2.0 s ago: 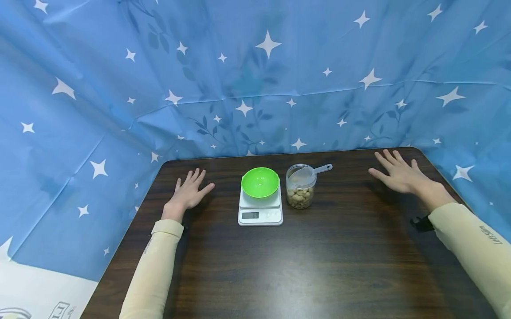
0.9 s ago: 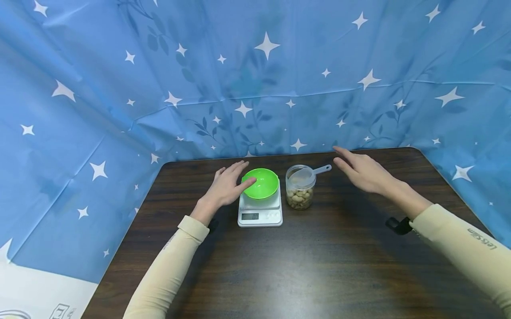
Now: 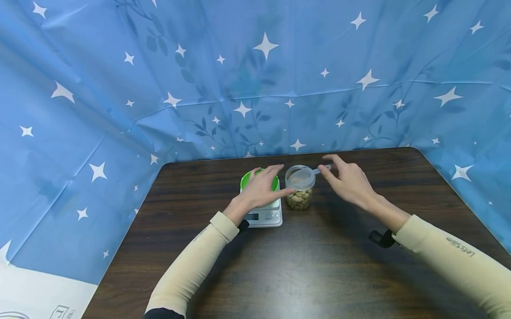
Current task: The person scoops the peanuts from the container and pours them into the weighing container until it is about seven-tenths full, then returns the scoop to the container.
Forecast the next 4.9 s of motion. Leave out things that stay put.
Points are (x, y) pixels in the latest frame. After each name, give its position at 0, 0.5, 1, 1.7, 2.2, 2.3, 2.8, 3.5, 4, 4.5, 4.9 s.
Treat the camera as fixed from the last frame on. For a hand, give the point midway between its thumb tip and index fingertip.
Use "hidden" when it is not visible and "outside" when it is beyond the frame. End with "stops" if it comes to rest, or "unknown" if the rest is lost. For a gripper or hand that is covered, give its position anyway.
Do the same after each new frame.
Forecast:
translucent plastic scoop: (305, 176) (305, 176) (305, 176) (303, 168) (304, 166) (303, 168) (300, 170) (299, 173) stops
left hand: (292, 178) (300, 177) (304, 178) stops
right hand: (325, 162) (321, 168) (321, 165) (318, 154) (310, 156) (308, 159) (302, 161) (298, 159) (299, 160) (301, 155) (301, 156)

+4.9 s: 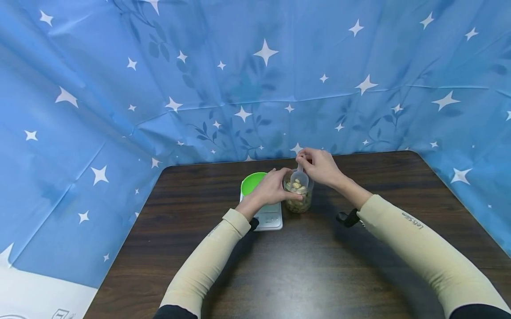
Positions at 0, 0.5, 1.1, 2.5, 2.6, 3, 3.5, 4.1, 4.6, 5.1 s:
translucent plastic scoop: (299, 177) (300, 178) (299, 176) (304, 172) (304, 171) (307, 167) (310, 166) (311, 162) (298, 161) (286, 163)
left hand: (303, 184) (303, 185) (303, 185) (302, 184) (302, 185) (302, 185) (302, 185) (294, 180) (272, 180) (262, 187)
right hand: (301, 159) (301, 159) (303, 156) (318, 153) (319, 153) (326, 150) (332, 150) (334, 147) (319, 144) (306, 146)

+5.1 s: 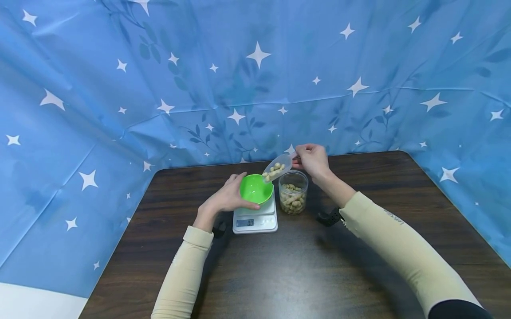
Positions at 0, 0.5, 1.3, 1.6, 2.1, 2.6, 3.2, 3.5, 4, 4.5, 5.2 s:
translucent plastic scoop: (280, 165) (274, 167) (281, 163) (288, 162) (298, 165) (297, 172) (294, 178) stops
left hand: (257, 189) (256, 191) (256, 191) (256, 190) (269, 184) (287, 186) (295, 185) stops
right hand: (300, 148) (291, 147) (298, 139) (305, 138) (310, 142) (300, 157) (297, 170) (294, 171) (295, 162) (297, 158) (299, 157)

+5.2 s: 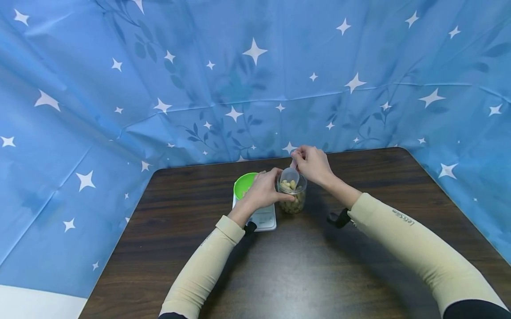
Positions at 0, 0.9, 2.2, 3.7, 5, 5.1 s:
translucent plastic scoop: (290, 176) (297, 168) (294, 173) (303, 165) (279, 162) (276, 163)
left hand: (294, 185) (293, 185) (293, 185) (293, 185) (254, 186) (253, 186)
right hand: (297, 155) (309, 145) (306, 151) (323, 146) (298, 143) (295, 143)

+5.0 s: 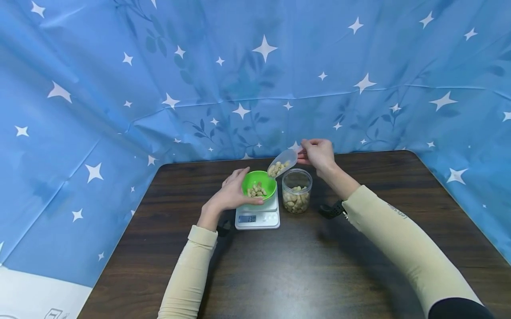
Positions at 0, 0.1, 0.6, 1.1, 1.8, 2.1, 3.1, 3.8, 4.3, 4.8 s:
translucent plastic scoop: (285, 161) (283, 162) (276, 163) (277, 161) (288, 159) (294, 158) (301, 167) (299, 176) stops
left hand: (260, 184) (258, 185) (257, 187) (257, 187) (258, 185) (265, 180) (294, 182) (300, 182) stops
right hand: (305, 142) (302, 143) (295, 142) (294, 136) (306, 133) (311, 132) (308, 143) (298, 159) stops

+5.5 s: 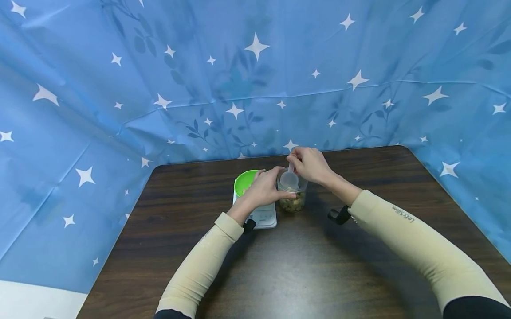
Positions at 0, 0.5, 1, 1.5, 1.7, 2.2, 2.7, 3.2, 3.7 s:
translucent plastic scoop: (289, 179) (294, 171) (297, 167) (300, 163) (300, 163) (300, 163) (299, 167) (301, 162) (293, 157)
left hand: (295, 182) (295, 183) (295, 183) (295, 183) (295, 183) (295, 183) (295, 183) (294, 181) (275, 177)
right hand: (293, 160) (303, 150) (311, 145) (316, 143) (315, 142) (317, 143) (316, 146) (318, 145) (313, 140)

